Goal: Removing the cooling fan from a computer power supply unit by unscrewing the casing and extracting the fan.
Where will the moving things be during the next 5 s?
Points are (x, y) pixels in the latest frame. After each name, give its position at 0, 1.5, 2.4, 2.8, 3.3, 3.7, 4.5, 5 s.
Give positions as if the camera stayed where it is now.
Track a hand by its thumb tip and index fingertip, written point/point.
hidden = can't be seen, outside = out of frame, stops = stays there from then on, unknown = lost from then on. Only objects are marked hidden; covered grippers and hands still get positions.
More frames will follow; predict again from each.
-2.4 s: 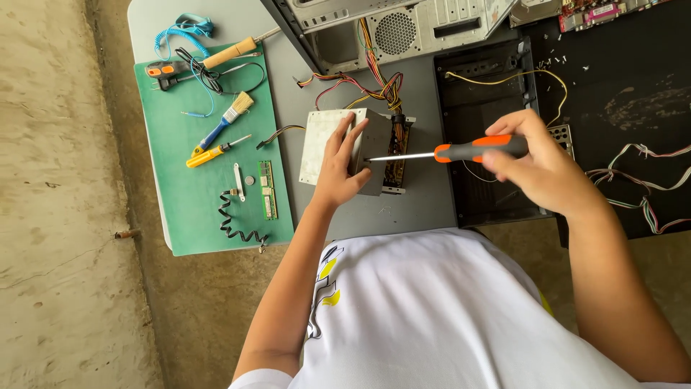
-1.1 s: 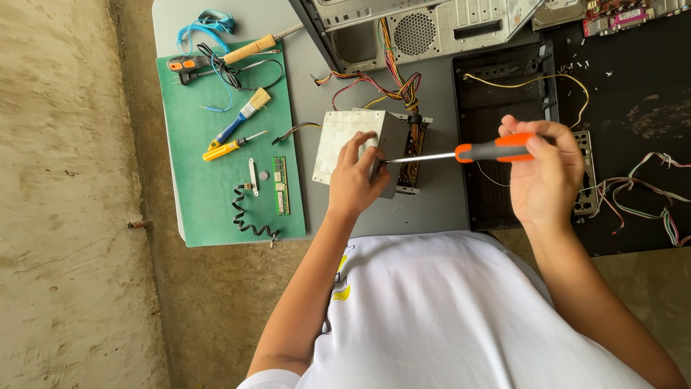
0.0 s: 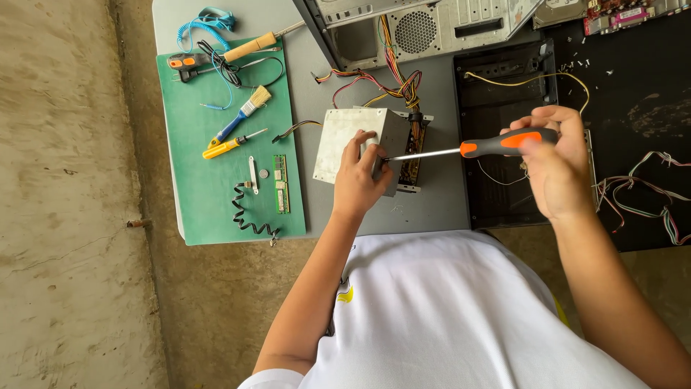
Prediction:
orange and grey screwdriver: (478, 148) (480, 183) (645, 123) (637, 124) (641, 134) (638, 125) (477, 178) (479, 177)
grey metal power supply cover: (358, 149) (354, 153) (372, 149) (385, 149) (389, 150) (383, 149) (363, 151) (364, 151)
left hand: (382, 165)/(382, 155) (377, 167)/(381, 161) (379, 168)/(380, 161) (382, 166)/(384, 158) (381, 167)/(386, 160) (382, 172)/(375, 136) (379, 171)/(378, 133) (383, 178)/(376, 129)
right hand: (526, 145)/(538, 115) (493, 197)/(490, 188) (644, 137)/(658, 132) (634, 138)/(638, 137) (644, 145)/(641, 147) (638, 147)/(665, 126) (497, 187)/(499, 178) (499, 185)/(499, 175)

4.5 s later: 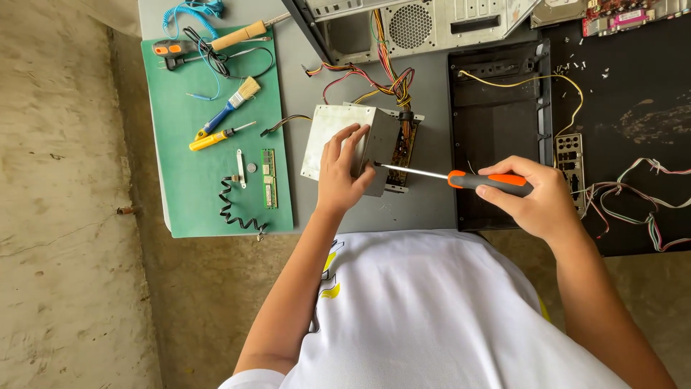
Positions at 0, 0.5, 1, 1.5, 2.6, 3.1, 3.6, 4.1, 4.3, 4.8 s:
orange and grey screwdriver: (464, 179) (466, 178) (461, 180) (461, 181) (466, 178) (464, 170) (464, 180) (463, 172) (464, 175) (449, 176)
left hand: (366, 168)/(366, 129) (371, 175)/(365, 125) (386, 169)/(365, 119) (386, 168)/(365, 118) (383, 168)/(366, 118) (384, 169)/(365, 118) (382, 170)/(365, 118) (452, 182)/(467, 155) (446, 182)/(467, 162) (339, 130)/(311, 100)
right hand: (483, 190)/(486, 180) (485, 187)/(486, 177) (479, 192)/(481, 177) (480, 193)/(480, 178) (485, 186)/(486, 174) (488, 162)/(489, 157) (473, 163)/(496, 187) (455, 177)/(473, 163) (485, 169)/(510, 144) (493, 199)/(500, 169)

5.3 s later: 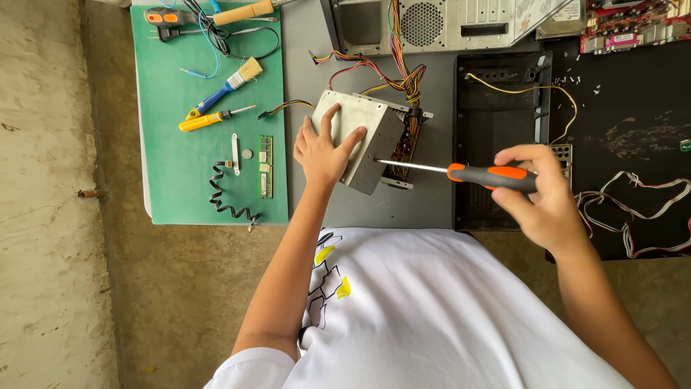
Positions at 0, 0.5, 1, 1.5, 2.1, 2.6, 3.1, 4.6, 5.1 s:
orange and grey screwdriver: (464, 173) (467, 179) (476, 173) (469, 180) (472, 177) (475, 184) (473, 185) (455, 207) (454, 209)
left hand: (362, 129)/(339, 107) (367, 128)/(340, 110) (368, 128)/(340, 111) (367, 128)/(339, 112) (364, 129)/(337, 113) (479, 193)/(494, 173) (470, 204)/(483, 173) (439, 189)/(453, 195) (442, 187)/(452, 196)
right hand: (500, 192)/(503, 161) (503, 189)/(500, 153) (538, 145)/(527, 162) (520, 164)/(505, 156) (513, 163)/(504, 165) (510, 179)/(541, 155) (492, 202)/(508, 184) (463, 227)/(468, 208) (471, 216)/(477, 192)

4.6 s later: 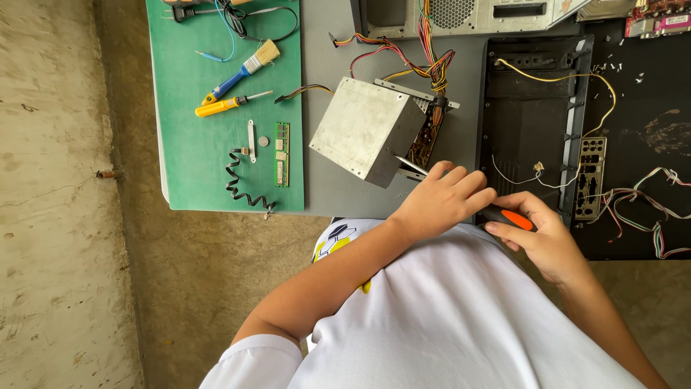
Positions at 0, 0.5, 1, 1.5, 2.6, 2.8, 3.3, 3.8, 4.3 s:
orange and grey screwdriver: (483, 206) (481, 208) (483, 211) (539, 196) (673, 161) (575, 168) (495, 174) (498, 171) (500, 171)
grey metal power supply cover: (366, 131) (366, 131) (366, 131) (366, 131) (385, 137) (379, 136) stops
left hand: (467, 187)/(481, 194) (470, 185)/(481, 195) (475, 189)/(486, 198) (474, 186)/(481, 181) (394, 136)/(392, 127) (395, 141)/(378, 98) (405, 151)/(396, 98) stops
right hand: (489, 226)/(495, 207) (499, 216)/(506, 191) (497, 221)/(494, 209) (559, 214)/(553, 204) (675, 178)/(672, 174) (590, 188)/(590, 174) (516, 188)/(515, 173) (518, 183)/(514, 169) (518, 181)/(514, 166)

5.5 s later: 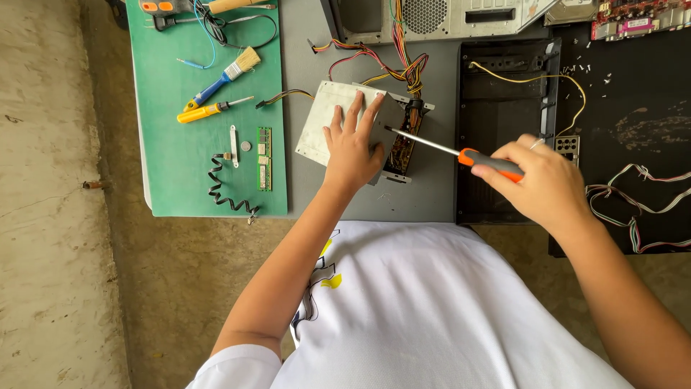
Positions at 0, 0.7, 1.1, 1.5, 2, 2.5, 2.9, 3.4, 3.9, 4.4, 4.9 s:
orange and grey screwdriver: (473, 159) (477, 164) (474, 166) (478, 166) (480, 164) (473, 167) (470, 164) (477, 164) (470, 171) (478, 171) (610, 154)
left hand: (374, 146)/(379, 98) (445, 153)/(473, 147) (479, 167)/(472, 155) (468, 165)/(483, 150) (473, 170)/(489, 149) (467, 167)/(475, 154) (456, 151)/(471, 150) (474, 164)/(482, 152) (402, 137)/(425, 99) (382, 150)/(358, 92) (378, 148)/(359, 94)
right hand: (479, 173)/(498, 168) (522, 163)/(513, 188) (508, 182)/(513, 165) (496, 188)/(505, 165) (498, 189)/(503, 160) (489, 194)/(491, 171) (508, 174)/(511, 147) (510, 161)/(508, 149) (489, 182)/(489, 170) (493, 198)/(503, 181) (604, 178)/(625, 174)

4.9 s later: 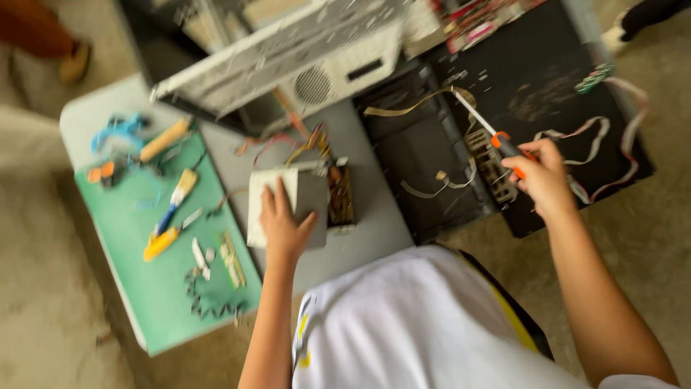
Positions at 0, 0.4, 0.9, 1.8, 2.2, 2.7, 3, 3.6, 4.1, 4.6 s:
orange and grey screwdriver: (500, 140) (507, 145) (519, 145) (507, 138) (518, 148) (509, 133) (513, 134) (383, 184) (388, 199) (384, 198)
grey metal power supply cover: (287, 209) (293, 213) (295, 211) (293, 212) (292, 210) (291, 213) (290, 214) (282, 218) (277, 219) (277, 220)
right hand: (506, 162)/(521, 151) (512, 155)/(515, 157) (535, 148)/(523, 161) (524, 142)/(512, 158) (541, 154)/(518, 167) (502, 157)/(523, 145) (512, 149)/(523, 152) (399, 197)/(394, 178) (406, 208)/(400, 192) (401, 207)/(395, 190)

